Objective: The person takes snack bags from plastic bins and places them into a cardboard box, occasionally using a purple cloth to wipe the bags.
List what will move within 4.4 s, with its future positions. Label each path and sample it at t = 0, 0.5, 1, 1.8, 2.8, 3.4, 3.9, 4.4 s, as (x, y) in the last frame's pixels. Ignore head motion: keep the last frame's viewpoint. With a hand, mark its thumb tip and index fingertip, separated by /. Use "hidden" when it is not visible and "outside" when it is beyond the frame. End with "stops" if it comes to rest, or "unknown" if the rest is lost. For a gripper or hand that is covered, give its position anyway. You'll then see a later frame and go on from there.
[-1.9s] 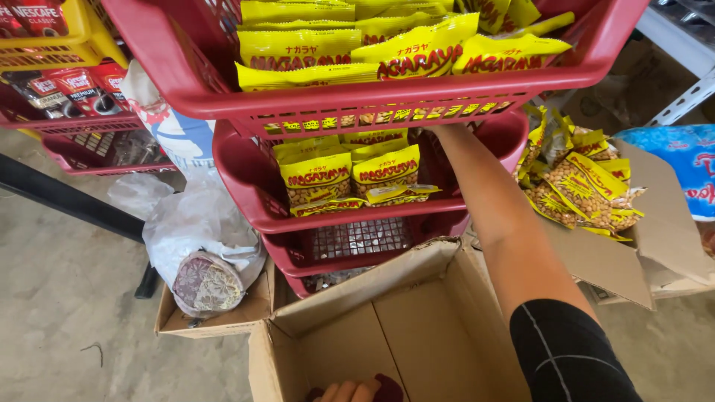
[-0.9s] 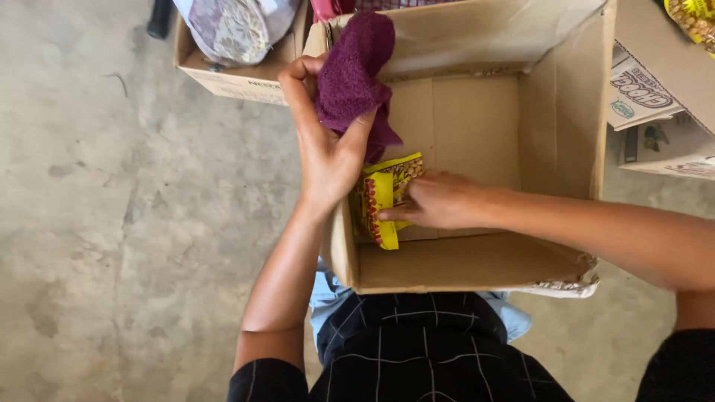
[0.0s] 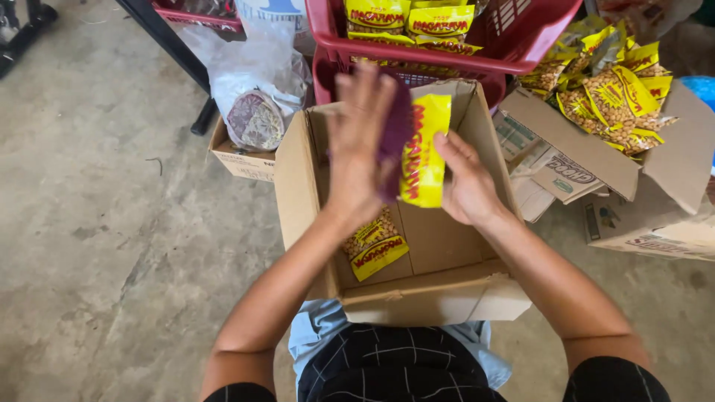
purple cloth: (393, 128) (359, 152) (382, 189) (387, 204) (427, 198) (345, 162) (352, 190) (351, 204)
yellow Nagaraya snack bag: (426, 151) (435, 189) (426, 163) (424, 187) (453, 212) (548, 86) (493, 25) hidden
left hand: (392, 152)/(391, 81) (360, 108)/(353, 103) (392, 142)/(409, 145) (412, 205)/(409, 150) (409, 202)/(445, 163) (344, 183)/(354, 139) (347, 208)/(358, 166) (352, 208)/(352, 184)
right hand: (438, 142)/(417, 135) (467, 182)/(451, 193) (442, 132)/(461, 126) (402, 187)/(408, 124) (453, 191)/(455, 203) (595, 86)/(590, 80) (512, 26)/(510, 34) outside

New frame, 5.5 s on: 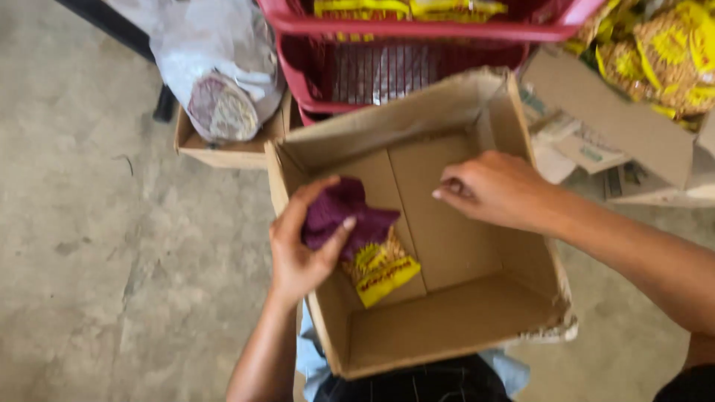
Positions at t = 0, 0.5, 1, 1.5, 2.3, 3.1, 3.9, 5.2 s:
purple cloth: (344, 218) (338, 196) (364, 209) (383, 225) (430, 194) (380, 206) (364, 203) (368, 241)
yellow Nagaraya snack bag: (380, 268) (380, 268) (420, 209) (478, 209) (452, 126) (451, 210) (501, 179) outside
left hand: (352, 221)/(333, 178) (348, 209)/(330, 176) (396, 254)/(367, 192) (434, 253)/(419, 217) (533, 244)/(578, 224) (410, 135)/(432, 201) (394, 226)/(389, 176) (383, 117)/(391, 50)
right hand: (451, 199)/(451, 192) (416, 270)/(425, 260) (442, 215)/(429, 204) (550, 217)/(547, 164) (562, 150)/(502, 137) (492, 185)/(476, 165) (559, 144)/(544, 140) outside

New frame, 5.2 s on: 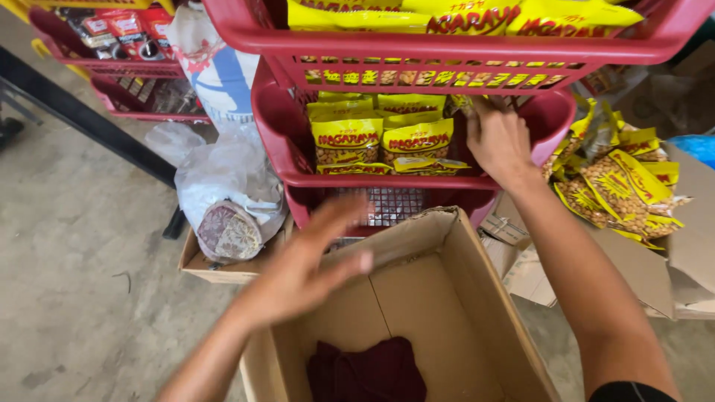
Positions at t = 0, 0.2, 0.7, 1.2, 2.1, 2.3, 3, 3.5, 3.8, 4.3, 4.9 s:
yellow Nagaraya snack bag: (464, 106) (460, 108) (437, 109) (356, 116) (341, 119) (340, 119) (341, 119) hidden hidden hidden hidden
left hand: (370, 264)/(376, 208) (373, 136)/(362, 112) (379, 132)/(353, 122) (383, 148)/(355, 147) (369, 134)/(347, 157) (366, 139)/(343, 155) (357, 124)/(350, 137) (334, 133)/(315, 99) (333, 132)/(321, 105) (337, 128)/(330, 110) (409, 135)/(403, 117)
right hand: (480, 119)/(476, 104) (473, 130)/(466, 108) (465, 130)/(449, 116) (402, 127)/(377, 112) (372, 114)/(361, 111) (370, 116)/(360, 110) (362, 127)/(358, 117) (354, 133)/(346, 118) (335, 136)/(336, 127) (445, 103)/(454, 99) (433, 103)/(418, 117)

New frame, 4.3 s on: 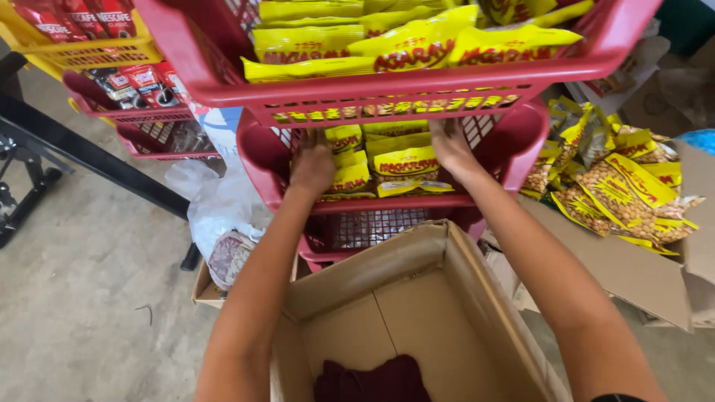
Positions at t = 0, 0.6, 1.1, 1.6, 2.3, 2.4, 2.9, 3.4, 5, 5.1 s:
purple cloth: (372, 381) (372, 381) (372, 381) outside (347, 383) (347, 383) (347, 383) (347, 383) outside outside
plain open cardboard box: (397, 324) (397, 324) (397, 324) (397, 324) (320, 349) (318, 346) (321, 344) (333, 348) (173, 328) (178, 330)
cardboard box full of yellow snack bags: (614, 201) (614, 201) (614, 201) (614, 201) (614, 201) (611, 188) (595, 178) (607, 212) (614, 279) (614, 279)
printed Choco cardboard box: (500, 268) (500, 268) (500, 268) (500, 268) (569, 288) (564, 282) (539, 269) (505, 269) hidden hidden
left hand: (328, 147)/(320, 130) (400, 146)/(394, 128) (417, 343)/(425, 312) outside (254, 384)/(245, 369) (251, 384)/(243, 365) (258, 381)/(250, 362) (292, 363)/(292, 351) outside outside
right hand: (430, 112)/(441, 105) (416, 114)/(408, 127) (414, 131)/(413, 123) (557, 223)/(548, 209) (486, 269)/(498, 244) (486, 262)/(499, 237) (471, 250)/(483, 228) (500, 315)/(508, 302) outside outside

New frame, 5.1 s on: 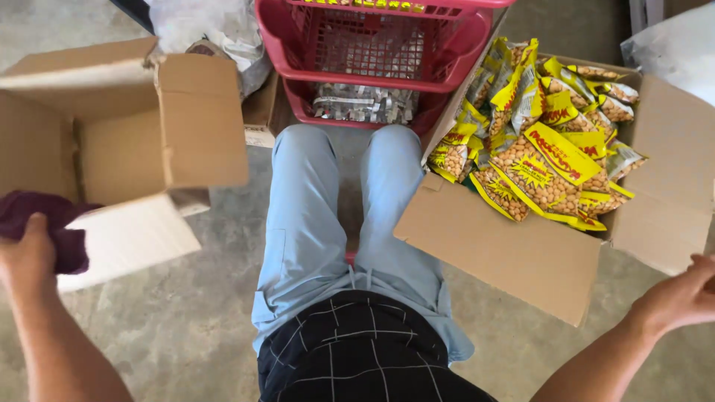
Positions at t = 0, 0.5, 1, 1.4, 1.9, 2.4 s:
purple cloth: (47, 229) (392, 136) (396, 145) (383, 172) (422, 156) (388, 47)
plain open cardboard box: (117, 156) (132, 163) stops
cardboard box full of yellow snack bags: (544, 165) (515, 166) (508, 163) (499, 169) (517, 217) (479, 190)
left hand: (33, 220)/(33, 214) (401, 153)/(381, 112) (423, 164)/(402, 152) (400, 188)/(391, 181) (417, 187)/(425, 164) (368, 83)/(389, 67)
right hand: (710, 259)/(693, 257) (642, 116)/(653, 107) (595, 92)/(611, 59) (586, 100)/(590, 74) (661, 197)/(674, 171) (695, 240)/(706, 213)

